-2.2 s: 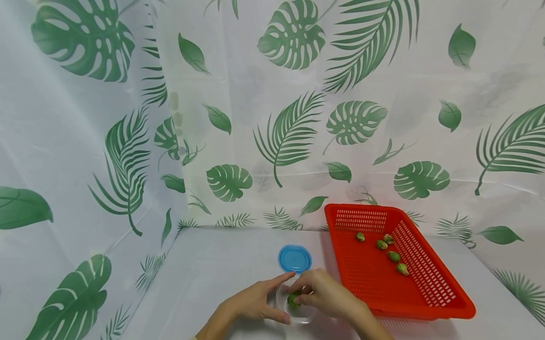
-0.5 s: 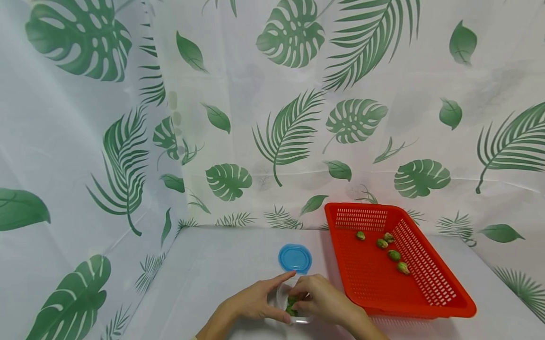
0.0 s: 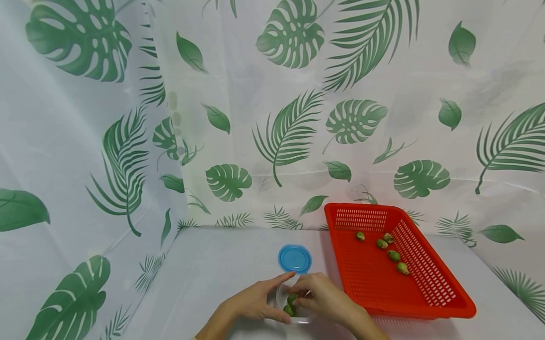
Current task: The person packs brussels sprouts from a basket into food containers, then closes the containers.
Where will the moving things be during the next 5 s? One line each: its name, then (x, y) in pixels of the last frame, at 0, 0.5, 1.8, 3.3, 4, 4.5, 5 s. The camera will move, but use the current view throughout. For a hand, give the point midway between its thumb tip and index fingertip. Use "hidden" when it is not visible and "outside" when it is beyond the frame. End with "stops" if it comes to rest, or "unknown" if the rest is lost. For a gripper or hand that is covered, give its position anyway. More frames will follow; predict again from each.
right hand: (298, 298) (301, 291) (329, 267) (372, 237) (388, 216) (389, 208) (389, 207)

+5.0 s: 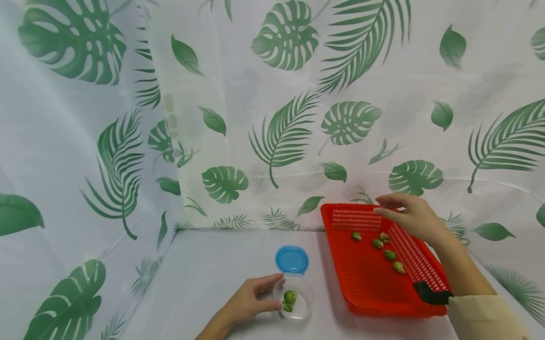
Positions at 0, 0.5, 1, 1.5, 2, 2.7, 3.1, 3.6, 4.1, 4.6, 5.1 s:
right hand: (384, 206) (384, 207) (389, 213) (392, 224) (391, 234) (388, 242) (389, 246) (389, 250) stops

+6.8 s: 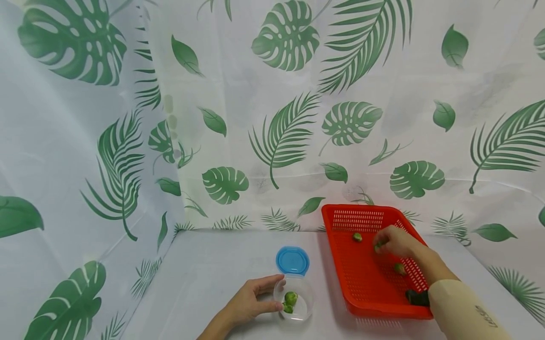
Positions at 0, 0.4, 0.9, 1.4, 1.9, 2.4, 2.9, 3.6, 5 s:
green brussels sprout: (377, 249) (374, 240) (369, 225) (360, 217) (351, 214) (343, 218) (335, 222) (324, 235) (313, 258)
right hand: (383, 248) (378, 240) (372, 227) (364, 219) (356, 216) (349, 218) (342, 224) (331, 239) (319, 259)

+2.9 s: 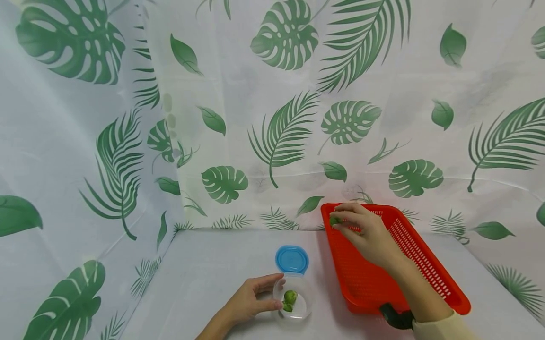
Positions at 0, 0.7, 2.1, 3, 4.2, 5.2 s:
green brussels sprout: (335, 221) (324, 234) (312, 257) (304, 274) (295, 298) (297, 307)
right hand: (341, 223) (331, 238) (318, 258) (309, 275) (301, 300) (299, 306)

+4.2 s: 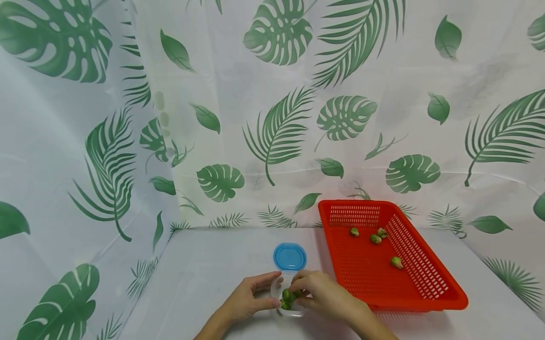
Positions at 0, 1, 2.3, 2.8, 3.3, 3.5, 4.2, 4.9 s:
right hand: (299, 298) (297, 304) (297, 294) (301, 281) (311, 265) (313, 262) (328, 242) (338, 227)

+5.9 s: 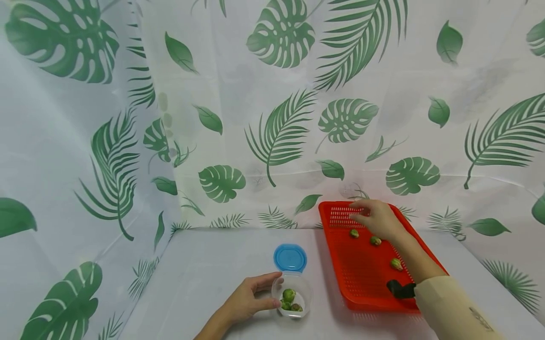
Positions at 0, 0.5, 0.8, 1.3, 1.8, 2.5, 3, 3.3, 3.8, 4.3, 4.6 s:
green brussels sprout: (376, 241) (376, 241) (376, 241) (376, 241) (376, 241) (374, 240) (374, 241) (373, 247) (375, 251) stops
right hand: (358, 212) (366, 215) (370, 218) (373, 223) (375, 231) (377, 238) (378, 239) (378, 243) (378, 245) (380, 250) (381, 251)

